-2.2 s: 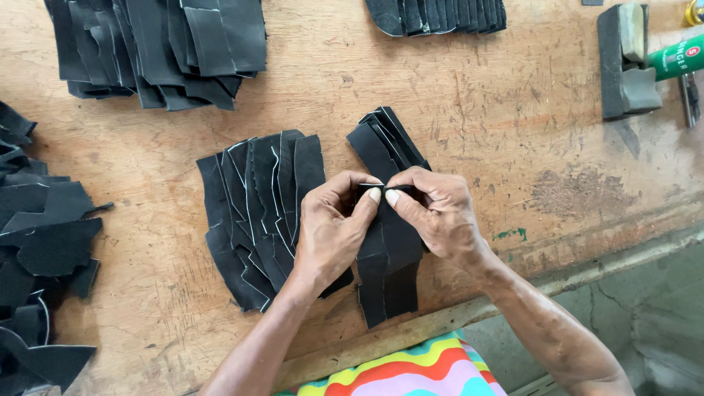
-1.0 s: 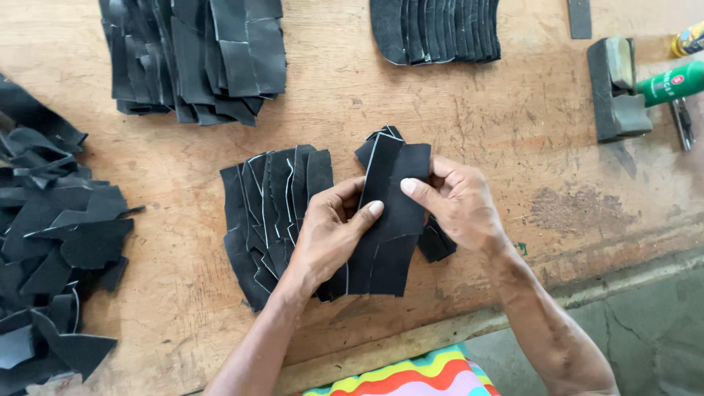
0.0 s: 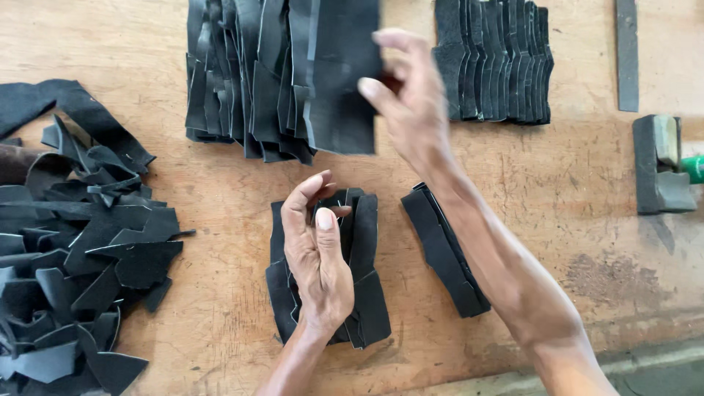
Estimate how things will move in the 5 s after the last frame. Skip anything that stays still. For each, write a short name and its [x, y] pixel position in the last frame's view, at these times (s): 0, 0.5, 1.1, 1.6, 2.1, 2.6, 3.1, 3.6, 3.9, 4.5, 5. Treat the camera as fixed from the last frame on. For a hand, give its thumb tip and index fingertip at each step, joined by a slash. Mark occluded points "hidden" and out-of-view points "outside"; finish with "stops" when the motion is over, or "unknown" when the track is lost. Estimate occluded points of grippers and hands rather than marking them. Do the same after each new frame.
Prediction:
wide joined black leather panel: [343, 68] [328, 78] stops
black leather strip with gray end: hidden [367, 271] [389, 275] [422, 275] [387, 226] [370, 232] [382, 227] [405, 242] [411, 244] [378, 211] [400, 234]
narrow black leather strip: hidden hidden hidden hidden [429, 232] [425, 267] [447, 343] [426, 347] [434, 361] [444, 321] [444, 321]
left hand: [324, 210]/[322, 178] [327, 199]/[332, 178] [369, 212]/[373, 197] [417, 273]/[424, 256] [379, 227]/[384, 203] [373, 221]/[378, 209] [385, 228]/[380, 199] [403, 242]/[411, 223] [409, 243]/[419, 224] [374, 217]/[374, 184] [394, 229]/[415, 223]
right hand: [362, 90]/[375, 42] [367, 225]/[365, 187] [411, 292]/[404, 276] [450, 243]/[446, 223] [425, 261]/[438, 231] [426, 278]/[421, 261] [445, 339]/[457, 331] [442, 343]/[441, 332] [446, 357]/[440, 343] [435, 265]/[447, 231] [447, 263]/[445, 247]

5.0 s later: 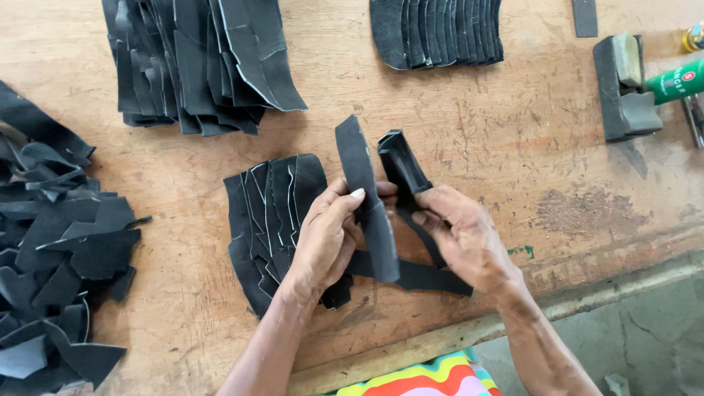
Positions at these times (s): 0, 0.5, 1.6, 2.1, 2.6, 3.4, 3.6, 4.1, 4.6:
black leather strip with gray end: [366, 198] [364, 202] [311, 178] [333, 174] [360, 190] [376, 206] [376, 206] [379, 208] [380, 210]
curved black leather strip: [416, 192] [504, 202] [407, 241] [421, 161] [436, 178] [414, 201] stops
left hand: [357, 193]/[377, 184] [357, 195]/[379, 177] [308, 185]/[311, 162] [339, 186]/[332, 159] [364, 192]/[363, 171] [376, 208]/[379, 180] [377, 208]/[380, 180] [380, 213]/[381, 182] [381, 213]/[383, 183]
right hand: [417, 219]/[413, 204] [489, 232]/[479, 234] [420, 251]/[419, 235] [396, 185]/[427, 158] [441, 179]/[426, 165] [408, 203]/[407, 182] [408, 205]/[407, 182] [407, 210]/[406, 187] [407, 212]/[404, 189]

